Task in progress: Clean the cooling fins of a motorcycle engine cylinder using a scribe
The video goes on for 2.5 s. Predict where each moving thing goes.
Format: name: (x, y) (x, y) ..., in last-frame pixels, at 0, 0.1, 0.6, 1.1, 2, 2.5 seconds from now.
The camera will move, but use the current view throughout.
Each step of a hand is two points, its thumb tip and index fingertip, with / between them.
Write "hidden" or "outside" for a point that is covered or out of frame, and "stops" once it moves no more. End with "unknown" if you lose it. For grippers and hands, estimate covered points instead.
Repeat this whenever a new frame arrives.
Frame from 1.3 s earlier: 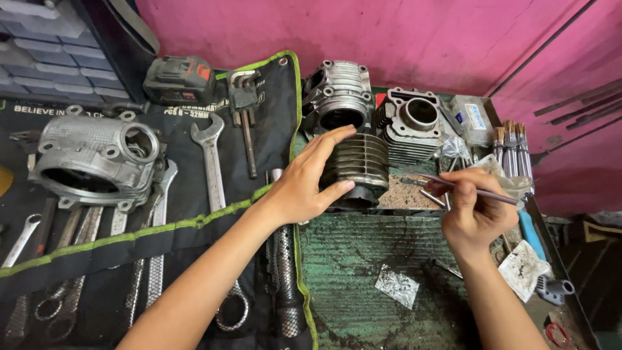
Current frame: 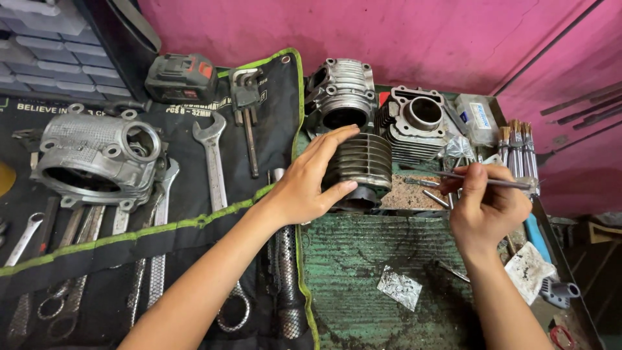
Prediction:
thin metal scribe: (483, 181) (486, 180) (471, 184) (460, 180) (471, 185) (456, 180)
right hand: (477, 163)/(461, 175) (486, 165)/(466, 175) (481, 176)/(462, 174) (468, 167)/(447, 171) (482, 180)/(462, 172) (464, 182)/(446, 170)

